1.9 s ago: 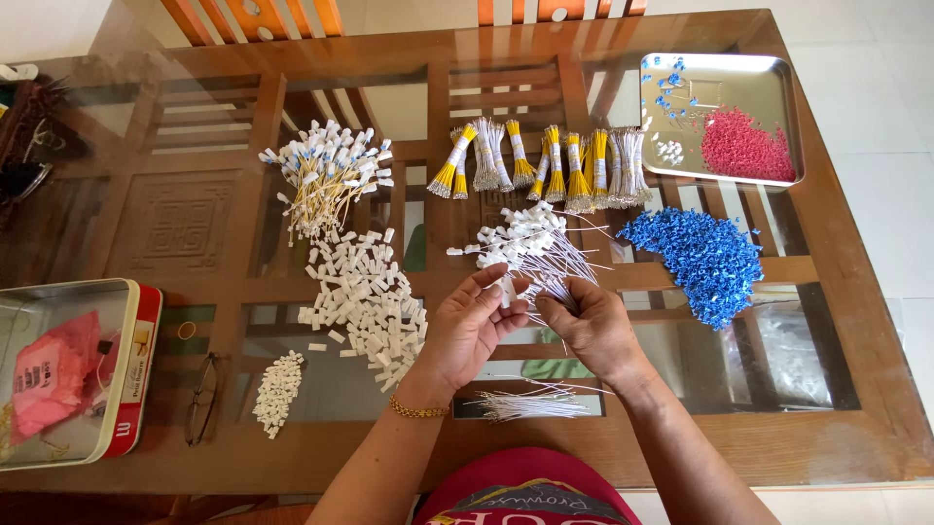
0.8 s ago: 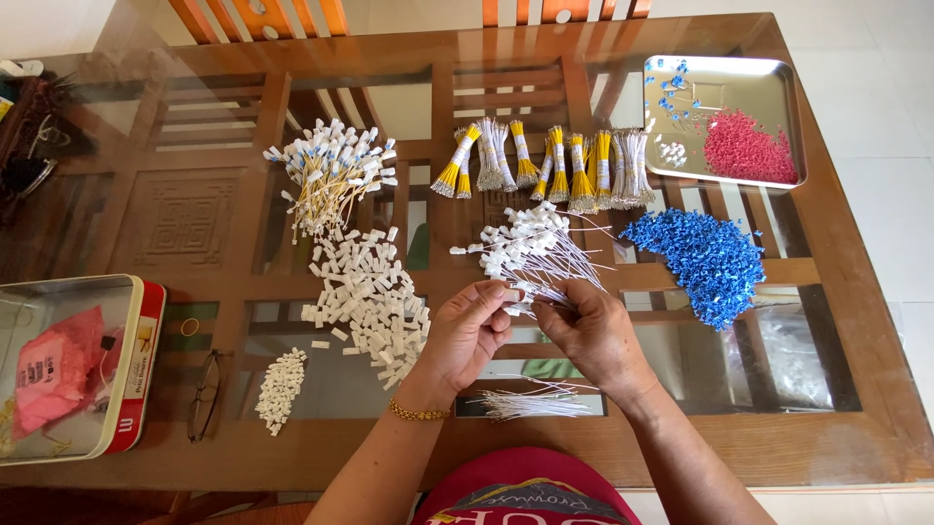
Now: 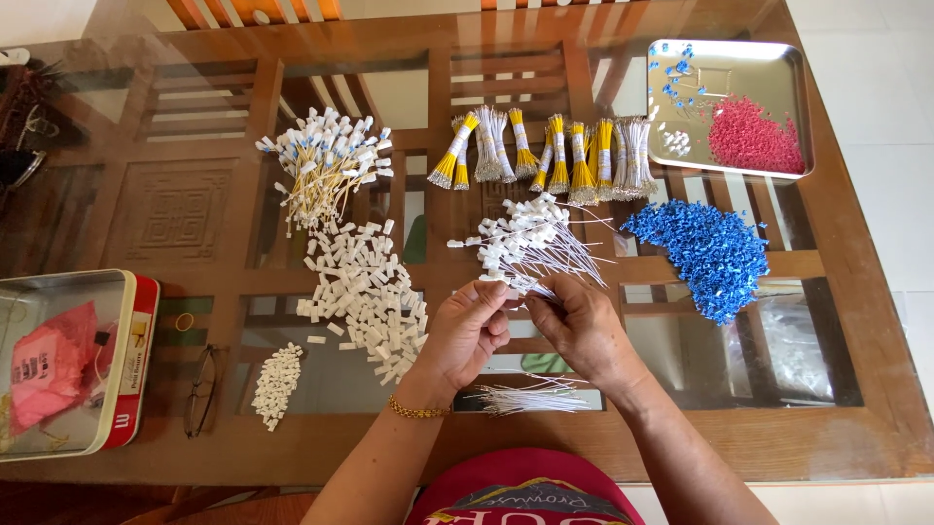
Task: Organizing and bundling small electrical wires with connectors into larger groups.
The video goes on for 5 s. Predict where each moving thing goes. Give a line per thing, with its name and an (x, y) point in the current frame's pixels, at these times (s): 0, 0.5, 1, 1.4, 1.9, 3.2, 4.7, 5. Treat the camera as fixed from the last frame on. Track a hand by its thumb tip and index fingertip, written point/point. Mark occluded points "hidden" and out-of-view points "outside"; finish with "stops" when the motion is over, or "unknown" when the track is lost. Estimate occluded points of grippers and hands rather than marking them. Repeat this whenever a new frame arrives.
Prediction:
small bunch of white wires: (540, 290) (568, 266) (553, 277) (561, 285) (564, 292) (559, 294) (579, 269) (593, 266)
left hand: (500, 285)/(499, 294) (505, 275)/(499, 279) (525, 281)/(529, 278) (524, 289)/(530, 290) (502, 282)/(507, 264) (516, 299)/(522, 288) (509, 299)/(507, 292) (462, 299)/(459, 287)
right hand: (532, 308)/(531, 298) (543, 278)/(549, 286) (549, 285)/(548, 299) (539, 297)/(545, 303) (549, 305)/(557, 319) (556, 311)/(562, 313) (583, 294)/(566, 291) (595, 280)/(590, 283)

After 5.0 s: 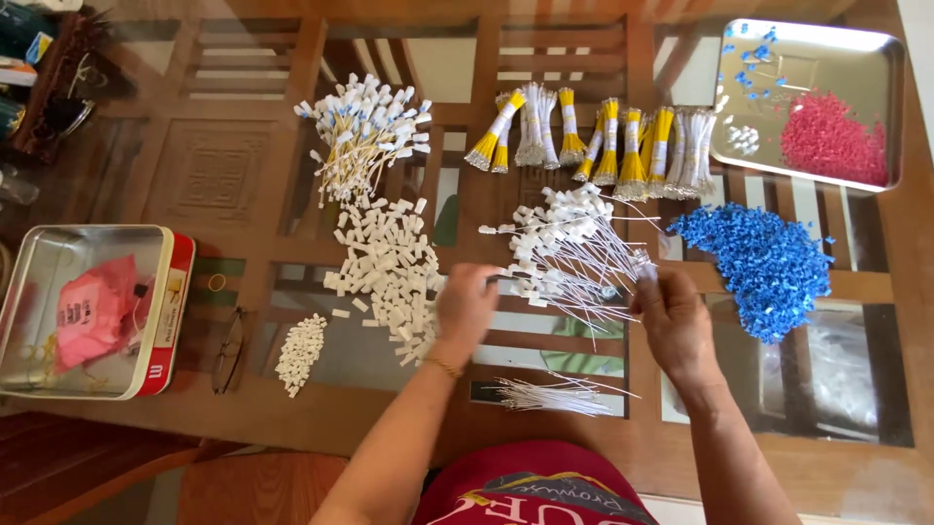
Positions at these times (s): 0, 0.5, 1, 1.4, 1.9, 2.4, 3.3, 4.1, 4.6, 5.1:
small bunch of white wires: (642, 268) (606, 301) (619, 300) (620, 298) (624, 299) (604, 300) (583, 288) (598, 286) (608, 293) (608, 292)
left hand: (497, 286)/(495, 273) (464, 305)/(456, 303) (571, 300)/(575, 277) (574, 302)/(580, 296) (554, 279)/(553, 281) (560, 278)/(552, 288) (559, 279)/(546, 288) (466, 292)/(460, 289) (576, 297)/(582, 288) (573, 299)/(578, 291)
right hand: (642, 284)/(636, 285) (588, 312)/(591, 311) (586, 310)/(594, 307) (588, 306)/(589, 304) (592, 311)/(596, 315) (588, 318)/(594, 313) (574, 306)/(578, 307) (589, 300)/(592, 301) stops

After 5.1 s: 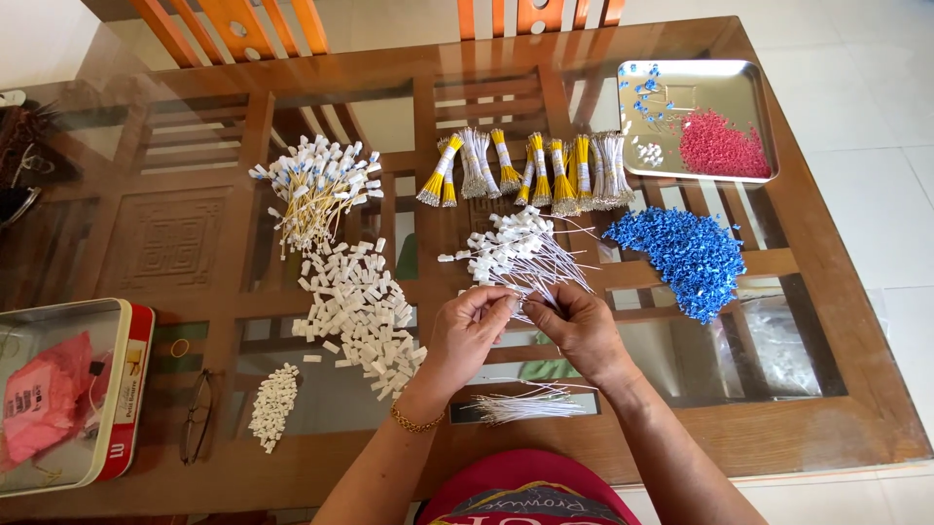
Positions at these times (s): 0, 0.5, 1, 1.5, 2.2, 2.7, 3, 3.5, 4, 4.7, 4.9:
small bunch of white wires: (543, 293) (546, 293) (548, 295) (550, 295) (537, 295) (522, 294) (527, 301) (538, 273) (536, 276) (553, 290) (550, 293)
left hand: (513, 304)/(516, 297) (516, 302)/(517, 298) (507, 294)/(509, 288) (501, 294)/(504, 293) (497, 295)/(500, 296) (505, 298)/(503, 297) (404, 256)/(393, 247) (388, 255)/(384, 260) (518, 287)/(518, 281) (500, 287)/(503, 272) (490, 284)/(495, 273)
right hand: (525, 308)/(531, 307) (531, 312)/(536, 313) (531, 307)/(535, 314) (533, 317)/(539, 313) (523, 317)/(524, 317) (520, 315)/(529, 317) (521, 309)/(520, 310) (534, 287)/(533, 291) (526, 291)/(528, 291) (530, 306)/(534, 307) (531, 311)/(534, 314)

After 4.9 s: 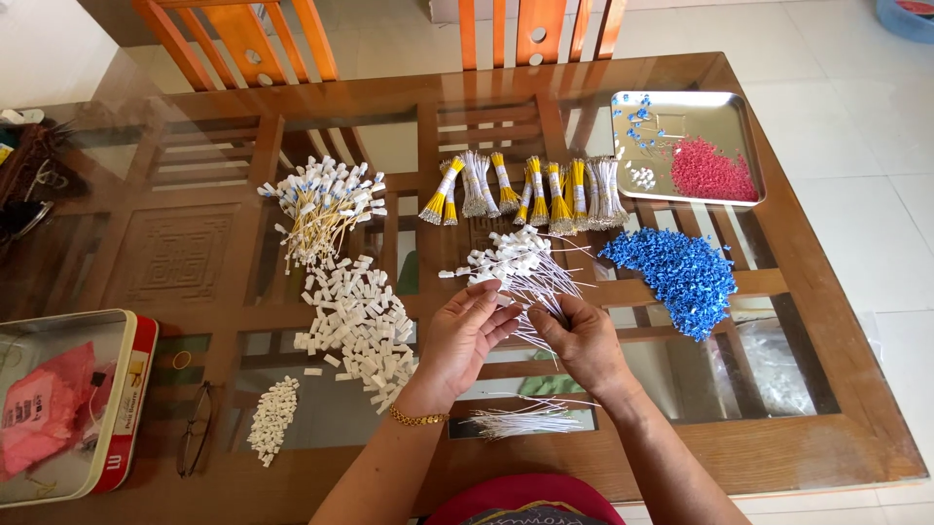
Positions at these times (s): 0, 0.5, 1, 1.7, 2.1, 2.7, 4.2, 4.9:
small bunch of white wires: (550, 302) (540, 303) (534, 299) (514, 311) (533, 298) (537, 298) (530, 300) (523, 301)
left hand: (493, 293)/(497, 283) (497, 297)/(500, 288) (496, 295)/(496, 289) (491, 317)/(484, 308) (408, 336)/(403, 325) (414, 323)/(411, 311) (499, 302)/(493, 286) (498, 302)/(487, 293)
right hand: (532, 319)/(535, 322) (527, 324)/(529, 323) (526, 315)/(525, 322) (508, 323)/(515, 333) (526, 303)/(523, 310) (529, 306)/(527, 313) (521, 323)/(528, 316) (521, 317)/(521, 311)

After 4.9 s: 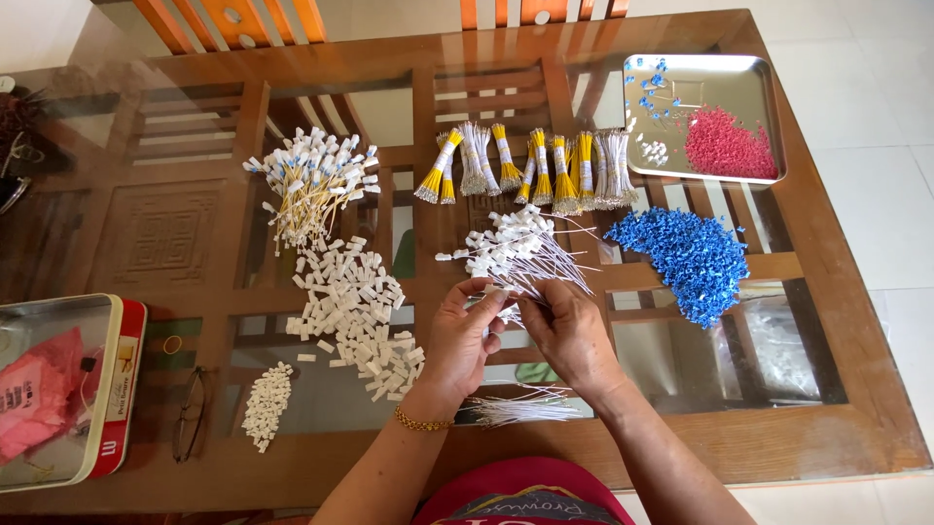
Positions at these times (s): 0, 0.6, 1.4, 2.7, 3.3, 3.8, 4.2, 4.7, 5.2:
small bunch of white wires: (527, 290) (519, 299) (550, 281) (541, 289) (550, 288) (537, 296) (536, 297) (539, 290) (560, 286)
left hand: (501, 291)/(489, 281) (505, 297)/(490, 291) (491, 303)/(488, 280) (495, 299)/(492, 268) (505, 299)/(506, 285) (504, 297)/(513, 292) (502, 295)/(505, 296) (513, 303)/(508, 304) (422, 342)/(404, 333)
right hand: (524, 307)/(525, 301) (518, 314)/(520, 307) (536, 293)/(533, 296) (532, 311)/(531, 303) (536, 307)/(545, 304) (534, 312)/(536, 306) (532, 318)/(532, 311) (533, 300)/(537, 308) (556, 295)/(558, 293)

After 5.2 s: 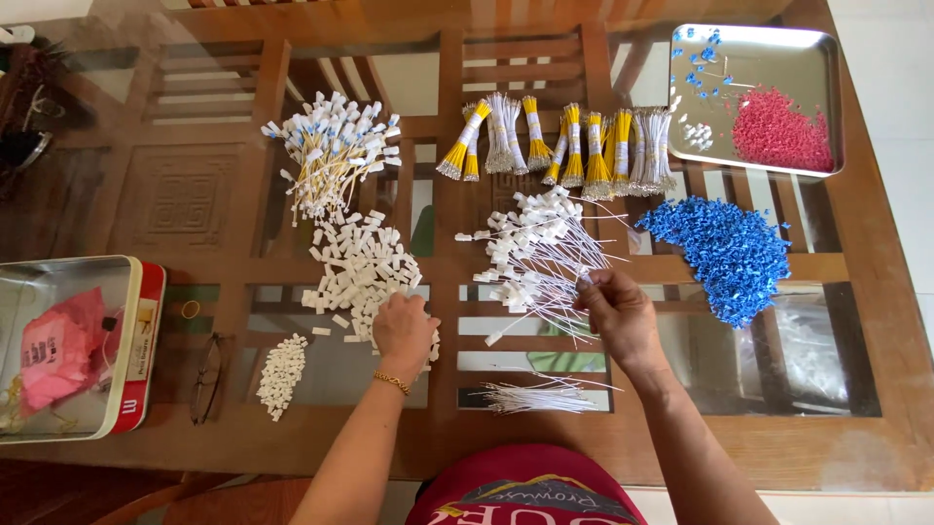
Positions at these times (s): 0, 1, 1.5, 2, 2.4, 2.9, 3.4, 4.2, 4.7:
small bunch of white wires: (585, 277) (581, 281) (573, 283) (570, 292) (571, 285) (563, 288) (584, 273) (555, 314) (553, 309)
left hand: (436, 322)/(419, 312) (515, 274)/(519, 257) (515, 275)/(517, 264) (519, 279)/(517, 267) (526, 282)/(528, 266) (527, 288)/(530, 271) (524, 297)/(525, 282) (468, 318)/(471, 305) (439, 332)/(430, 323)
right hand: (580, 286)/(582, 284) (555, 297)/(559, 289) (552, 300)/(559, 291) (557, 301)/(558, 295) (557, 302)/(560, 296) (556, 304)/(557, 297) (568, 281)/(567, 279) (553, 324)/(555, 314) (549, 319)/(545, 313)

